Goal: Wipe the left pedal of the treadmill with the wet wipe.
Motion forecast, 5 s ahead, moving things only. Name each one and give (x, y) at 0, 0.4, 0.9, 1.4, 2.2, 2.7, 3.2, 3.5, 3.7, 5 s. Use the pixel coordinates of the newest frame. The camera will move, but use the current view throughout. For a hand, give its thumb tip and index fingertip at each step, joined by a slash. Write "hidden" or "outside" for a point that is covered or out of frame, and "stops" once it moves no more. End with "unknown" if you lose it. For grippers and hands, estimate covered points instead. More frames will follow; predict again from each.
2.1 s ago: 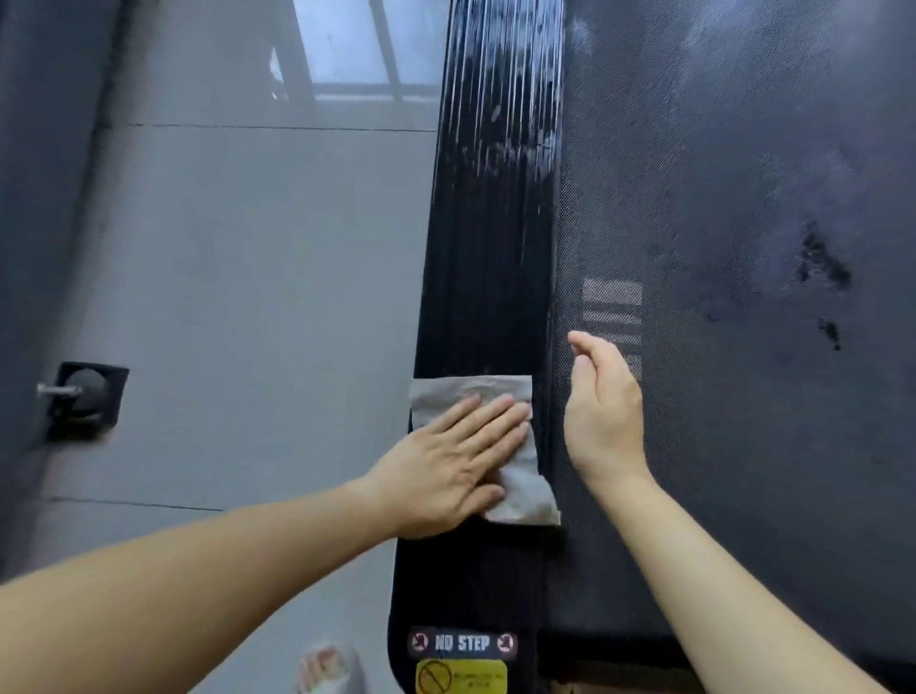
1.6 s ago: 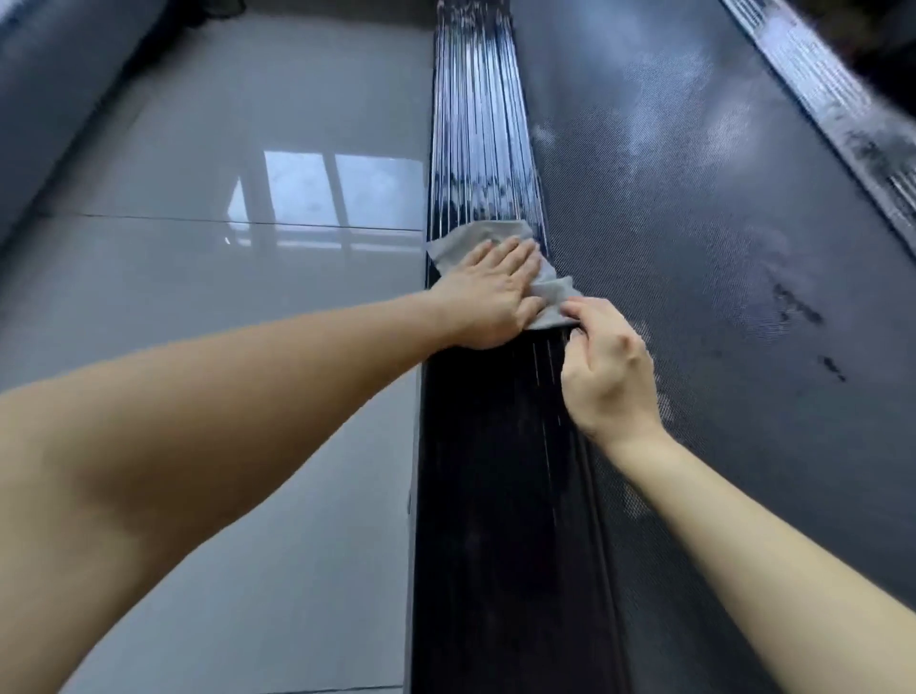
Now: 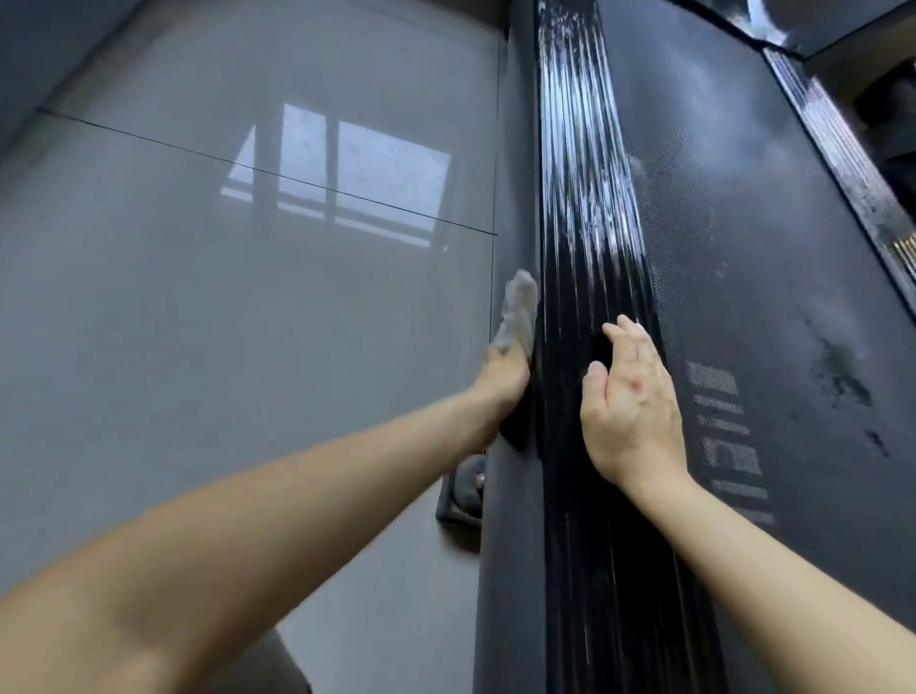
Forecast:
white wet wipe: (517, 310) (512, 387) (506, 352) (508, 420) (620, 412) (658, 578) (645, 327) (678, 618) (698, 641) (626, 658)
left hand: (514, 320)/(507, 340) (514, 402)/(509, 412) (508, 374)/(506, 397) (514, 445)/(508, 457) (624, 391)/(576, 328) (680, 602)/(666, 490) (669, 341)/(643, 283) outside/(727, 597) (741, 673)/(713, 541) (623, 648)/(529, 555)
right hand: (599, 365)/(609, 328) (600, 361)/(609, 327) (602, 359)/(615, 324) (593, 356)/(605, 326) (721, 529)/(704, 480) (738, 542)/(708, 489) (727, 528)/(701, 483) (773, 517)/(718, 500) (751, 523)/(703, 491) (719, 516)/(723, 465)

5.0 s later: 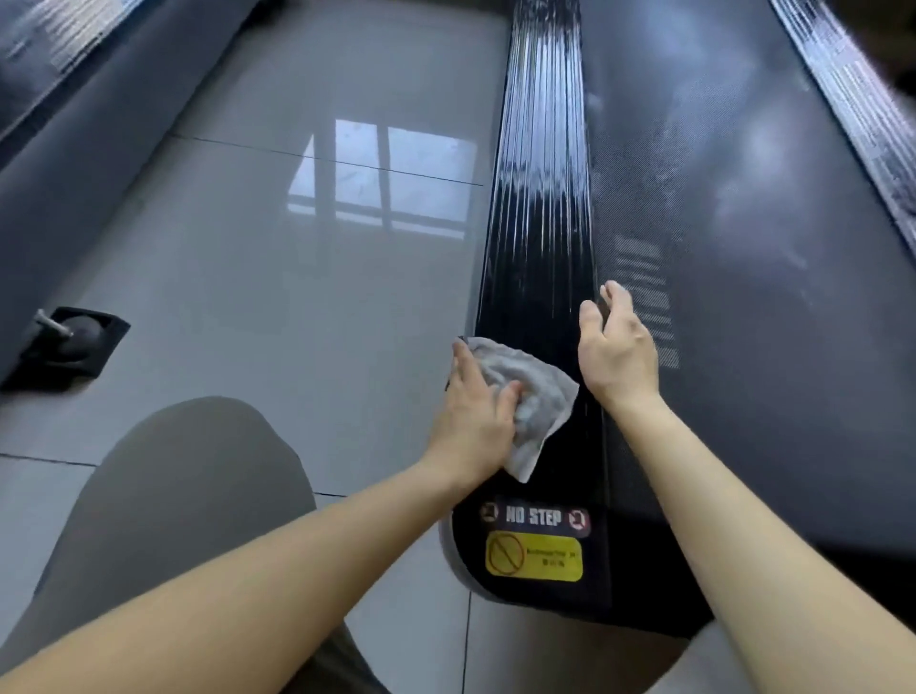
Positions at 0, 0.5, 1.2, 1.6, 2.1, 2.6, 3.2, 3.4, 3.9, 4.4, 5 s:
white wet wipe: (527, 396) (472, 307) (471, 300) (465, 305) (444, 475) (428, 480) (546, 517) (551, 523) (550, 511) (548, 374) (533, 515)
left hand: (517, 380)/(466, 343) (469, 320)/(457, 326) (467, 293)/(493, 320) (466, 280)/(478, 323) (431, 454)/(466, 513) (439, 470)/(468, 493) (593, 600)/(584, 519) (571, 602)/(578, 524) (606, 584)/(578, 496) (600, 410)/(567, 347) (555, 526)/(482, 458)
right hand: (588, 303)/(606, 282) (529, 293)/(554, 260) (531, 295)/(554, 261) (528, 293)/(553, 257) (532, 292)/(558, 261) (520, 308)/(547, 271) (628, 468)/(618, 433) (641, 480)/(629, 450) (636, 472)/(612, 460) (641, 487)/(614, 464) (637, 484)/(612, 473)

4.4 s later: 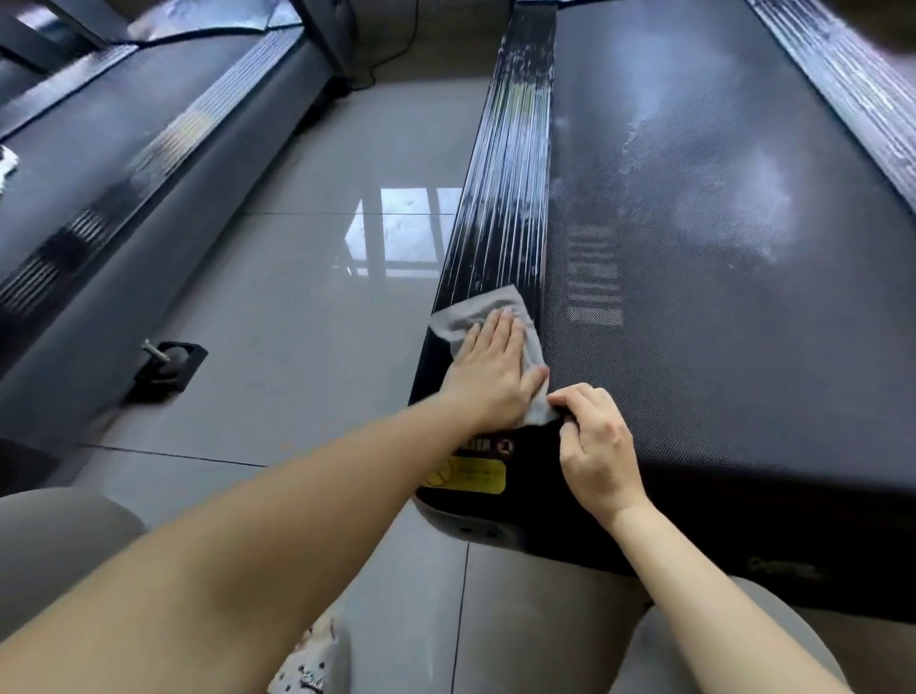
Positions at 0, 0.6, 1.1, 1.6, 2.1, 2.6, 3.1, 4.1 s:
white wet wipe: (494, 336) (463, 439) (425, 446) (426, 431) (418, 493) (410, 489) (401, 479) (464, 535)
left hand: (538, 361)/(512, 314) (476, 444)/(424, 397) (397, 440)/(433, 439) (399, 411)/(437, 423) (419, 483)/(455, 471) (404, 468)/(451, 458) (424, 467)/(466, 448) (458, 533)/(457, 546)
right hand: (571, 422)/(548, 405) (568, 420)/(549, 414) (526, 420)/(542, 405) (522, 423)/(538, 403) (526, 419)/(544, 404) (524, 437)/(538, 408) (616, 499)/(599, 486) (474, 561)/(461, 546)

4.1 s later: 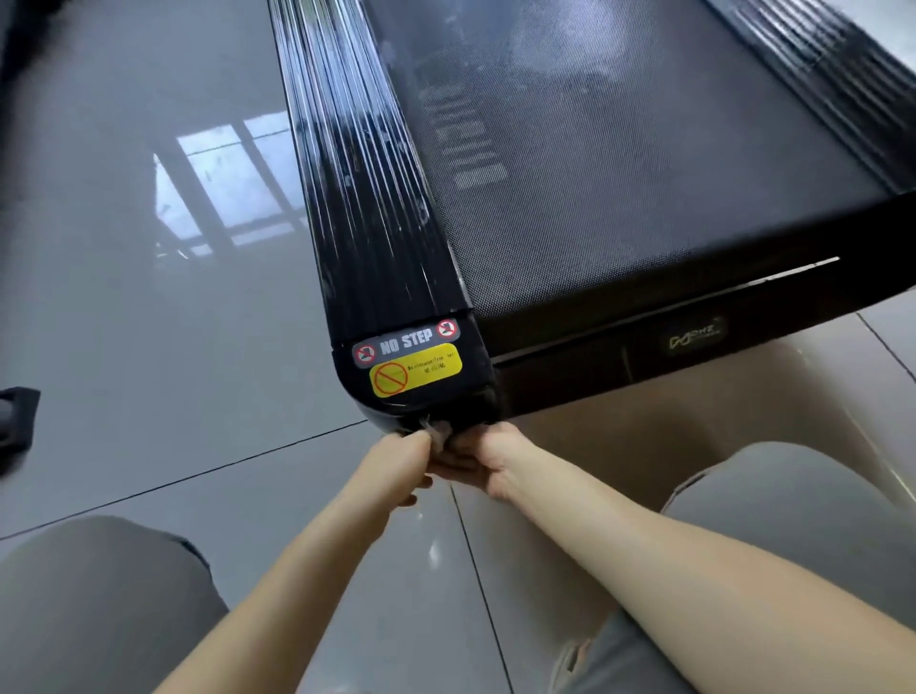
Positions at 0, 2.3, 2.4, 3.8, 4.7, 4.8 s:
white wet wipe: (437, 434) hidden hidden (856, 306) (749, 306) (684, 320)
left hand: (431, 433)/(434, 446) (655, 376)/(648, 326) (677, 370)/(660, 324) (650, 378)/(667, 328) (628, 394)/(621, 331) (622, 397)/(614, 341)

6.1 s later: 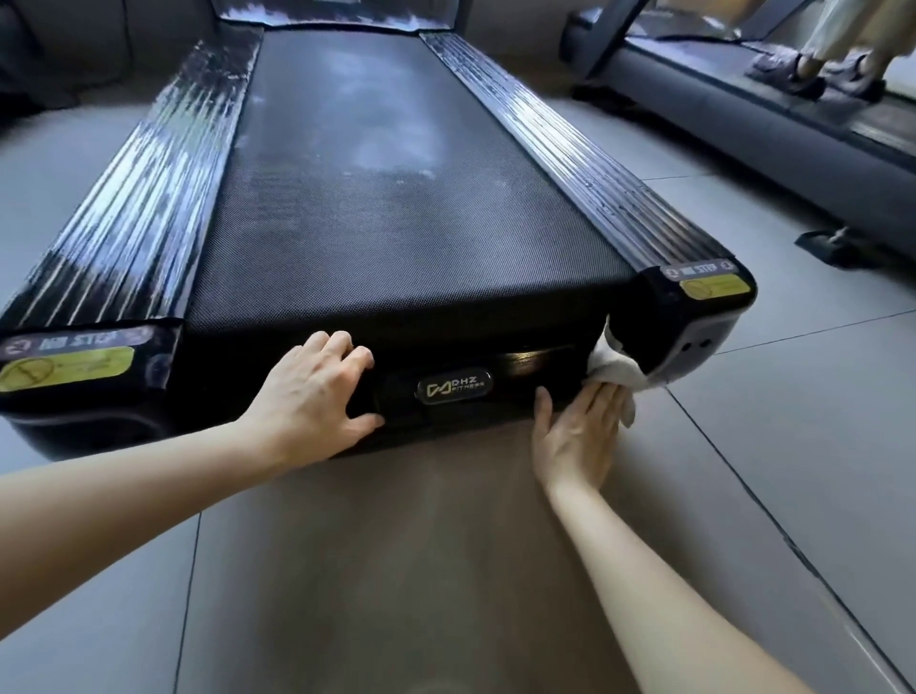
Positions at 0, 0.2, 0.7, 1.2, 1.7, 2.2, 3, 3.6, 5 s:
white wet wipe: (615, 369) (525, 373) (326, 411) (283, 433) (245, 407) (259, 406) (366, 386) (393, 392) (424, 387)
left hand: (379, 430)/(363, 372) (356, 443)/(355, 377) (237, 386)/(242, 371) (179, 358)/(154, 336) (170, 357)/(157, 327) (164, 359)/(145, 324) (234, 386)/(235, 362) (324, 394)/(308, 382) (374, 393)/(342, 376)
right hand: (543, 385)/(594, 386) (462, 408)/(509, 384) (333, 473)/(334, 408) (230, 521)/(259, 449) (292, 407)/(297, 408) (202, 438)/(231, 445) (358, 404)/(371, 400) (383, 408)/(395, 402) (419, 391)/(419, 387)

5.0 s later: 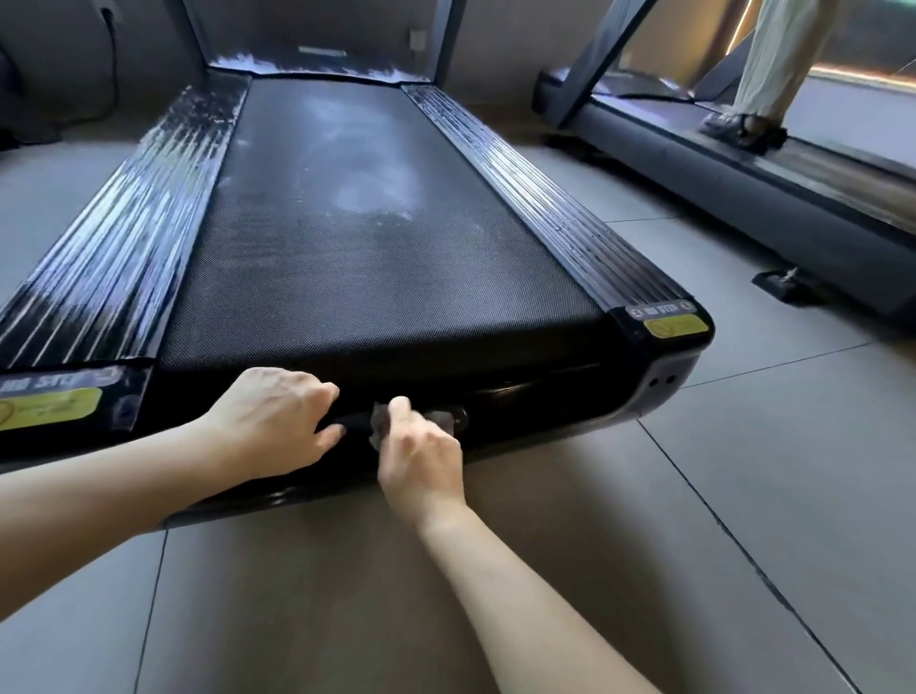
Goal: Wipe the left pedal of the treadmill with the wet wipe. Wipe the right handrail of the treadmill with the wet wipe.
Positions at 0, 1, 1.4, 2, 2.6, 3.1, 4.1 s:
white wet wipe: (401, 424) (419, 360) outside hidden hidden hidden outside
left hand: (350, 430)/(318, 414) (381, 374)/(374, 368) outside unknown
right hand: (396, 428)/(396, 424) (417, 354)/(417, 365) (484, 18)/(436, 22) unknown

